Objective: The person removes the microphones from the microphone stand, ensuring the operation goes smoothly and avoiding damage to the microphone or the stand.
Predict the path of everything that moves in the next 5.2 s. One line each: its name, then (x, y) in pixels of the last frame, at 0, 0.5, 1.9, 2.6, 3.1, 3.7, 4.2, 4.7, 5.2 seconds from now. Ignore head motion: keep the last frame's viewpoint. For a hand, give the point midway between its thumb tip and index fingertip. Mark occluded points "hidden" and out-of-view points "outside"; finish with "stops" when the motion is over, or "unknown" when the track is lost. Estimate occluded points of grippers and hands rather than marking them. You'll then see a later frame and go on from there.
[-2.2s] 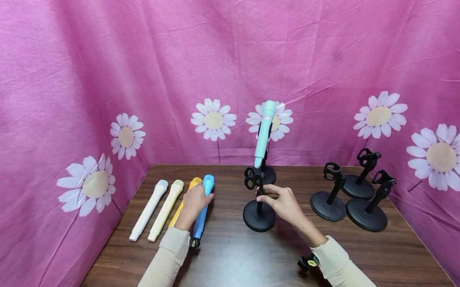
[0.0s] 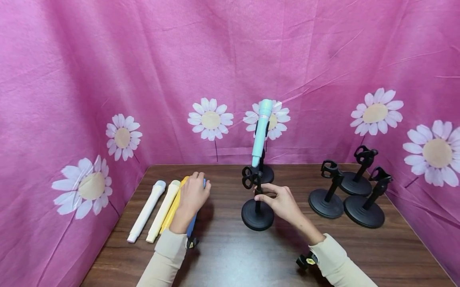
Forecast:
left hand: (210, 180) (247, 173) (256, 174) stops

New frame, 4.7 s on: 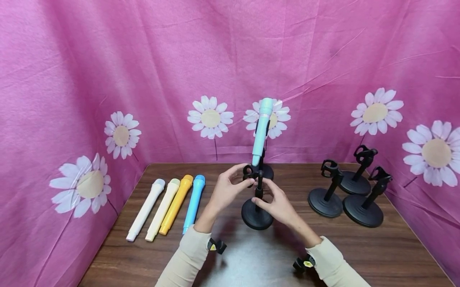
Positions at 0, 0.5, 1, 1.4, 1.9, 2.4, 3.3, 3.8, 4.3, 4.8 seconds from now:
left hand: (257, 174) (257, 174) (257, 173) (257, 175) (257, 176) (257, 178) (257, 182) stops

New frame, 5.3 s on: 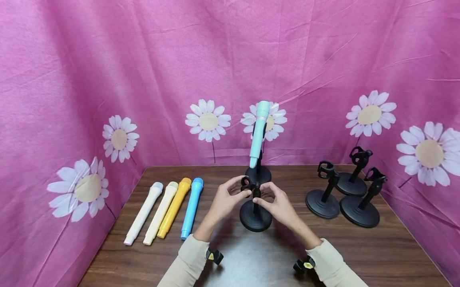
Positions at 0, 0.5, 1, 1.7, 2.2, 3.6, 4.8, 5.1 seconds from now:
black microphone stand: (256, 204) (256, 205) (256, 205) (255, 204) (255, 205) (256, 205) (259, 202) (266, 199)
right hand: (260, 196) (261, 197) (261, 196) (261, 194) (257, 196) (261, 194) (263, 194) (271, 187)

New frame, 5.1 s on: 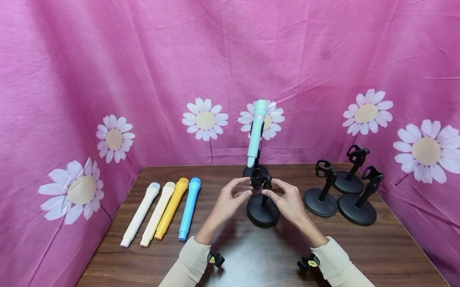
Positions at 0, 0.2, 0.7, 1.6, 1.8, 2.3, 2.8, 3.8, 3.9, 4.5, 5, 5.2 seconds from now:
black microphone stand: (264, 199) (268, 194) (278, 180) (286, 165) (289, 164) (294, 164) stops
left hand: (256, 186) (256, 186) (257, 188) (250, 164) (252, 154) (257, 148) (260, 144) (259, 135) stops
right hand: (269, 187) (275, 181) (286, 165) (294, 150) (297, 149) (303, 150) (304, 150) (272, 146) (269, 144) (262, 153) (262, 160) (260, 162)

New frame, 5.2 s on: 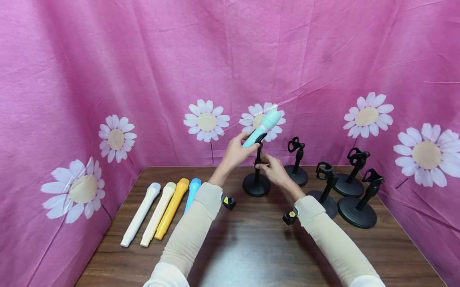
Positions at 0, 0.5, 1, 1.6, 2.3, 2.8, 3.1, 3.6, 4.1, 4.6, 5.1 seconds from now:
black microphone stand: (257, 168) (256, 175) (256, 185) (253, 195) stops
mint green microphone: (256, 136) (254, 140) (252, 149) (248, 158) (249, 160) (250, 160) (250, 159) (250, 159) (249, 160) (247, 160) (245, 162)
left hand: (261, 138) (260, 144) (259, 152) (254, 163) (256, 165) (259, 161) (260, 161) (262, 161) (261, 161) (257, 161) (254, 163)
right hand: (261, 163) (259, 170) (258, 179) (255, 189) stops

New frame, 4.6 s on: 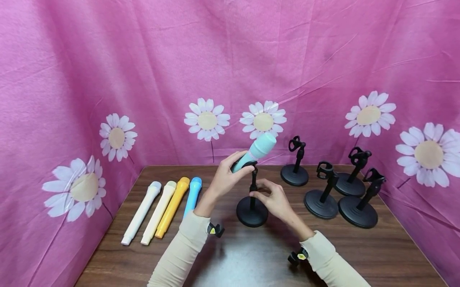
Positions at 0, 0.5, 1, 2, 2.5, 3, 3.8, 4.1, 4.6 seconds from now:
left hand: (257, 160) (254, 162) (250, 166) (244, 158) (249, 157) (250, 156) (251, 156) (251, 155) (251, 149)

